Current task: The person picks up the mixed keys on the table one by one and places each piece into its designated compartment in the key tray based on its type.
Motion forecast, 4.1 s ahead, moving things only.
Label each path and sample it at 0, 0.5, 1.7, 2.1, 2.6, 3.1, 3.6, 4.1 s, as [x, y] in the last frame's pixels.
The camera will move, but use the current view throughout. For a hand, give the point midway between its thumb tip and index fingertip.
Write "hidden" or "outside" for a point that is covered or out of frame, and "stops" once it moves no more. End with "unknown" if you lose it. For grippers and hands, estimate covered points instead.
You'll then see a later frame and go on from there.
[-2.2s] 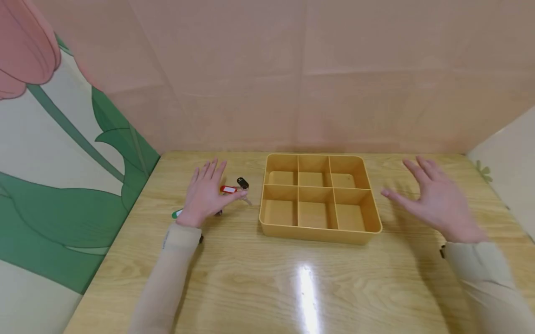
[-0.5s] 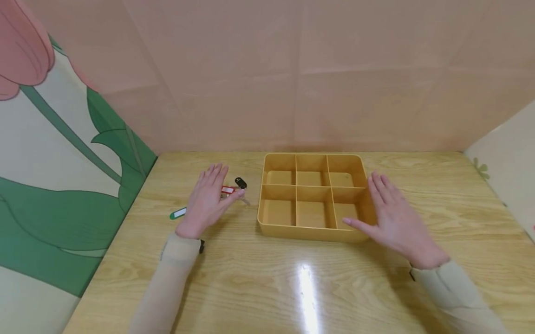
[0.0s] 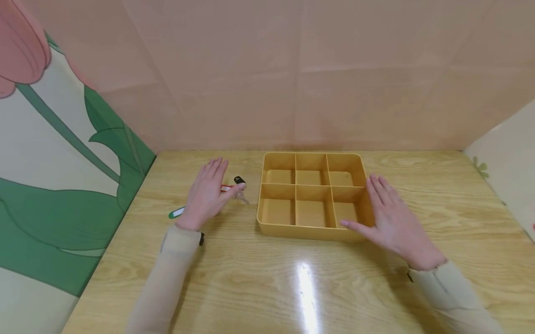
left hand: [245, 172] [248, 164] [252, 180] [253, 186] [251, 186] [252, 185] stops

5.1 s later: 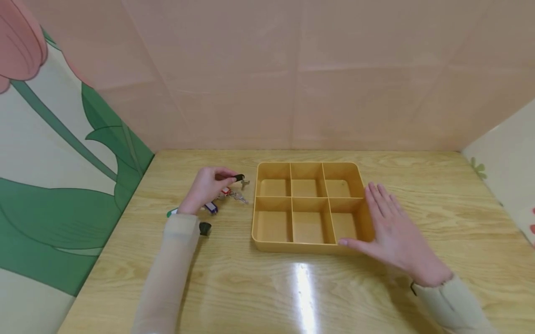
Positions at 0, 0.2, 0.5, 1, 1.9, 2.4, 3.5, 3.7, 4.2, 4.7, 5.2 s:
key with black tag: hidden [242, 177] [243, 174] [244, 173] [247, 169] [252, 168] [275, 170] [279, 171] [289, 172] [300, 173] [312, 168]

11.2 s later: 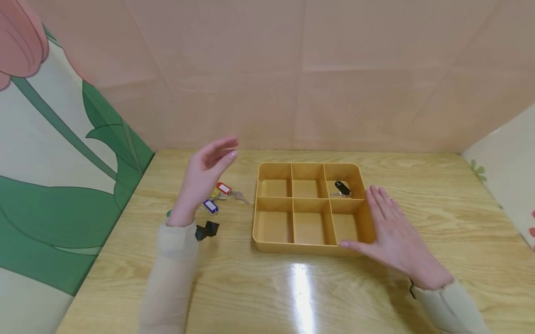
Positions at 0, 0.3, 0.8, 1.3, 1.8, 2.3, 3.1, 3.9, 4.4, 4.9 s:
key with green tag: [169, 213] [169, 213] [169, 213] [169, 213] [169, 213] [169, 213] [169, 213] [179, 214] stops
left hand: [245, 146] [242, 155] [238, 166] [225, 171] [206, 177] [195, 181] [190, 201] [188, 211] stops

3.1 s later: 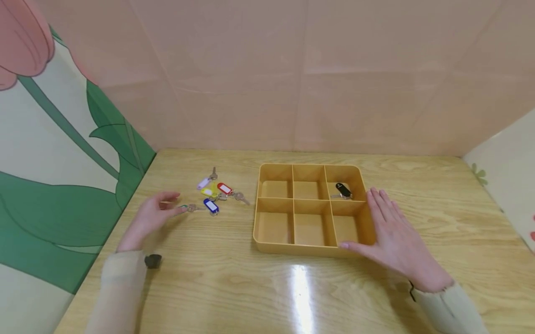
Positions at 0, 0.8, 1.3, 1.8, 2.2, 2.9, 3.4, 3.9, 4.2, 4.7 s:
key with green tag: [185, 209] [181, 213] [181, 214] [182, 210] [184, 209] [187, 206] [186, 197] [191, 193] [193, 190] [197, 188]
left hand: [191, 201] [189, 211] [190, 211] [189, 208] [189, 204] [190, 199] [189, 191] [194, 187] [197, 183] [200, 180]

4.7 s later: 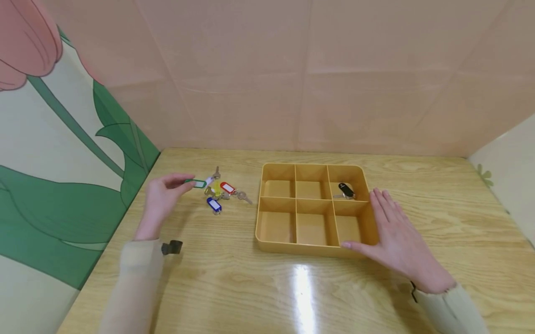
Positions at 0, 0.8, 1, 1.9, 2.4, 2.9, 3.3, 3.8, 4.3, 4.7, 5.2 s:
key with green tag: [200, 185] [210, 182] [214, 180] [230, 178] [238, 178] [246, 177] [252, 177] [261, 177] [270, 179] [282, 179] [299, 181]
left hand: [203, 179] [214, 176] [217, 174] [233, 172] [241, 171] [250, 170] [255, 171] [263, 170] [274, 172] [284, 172] [304, 173]

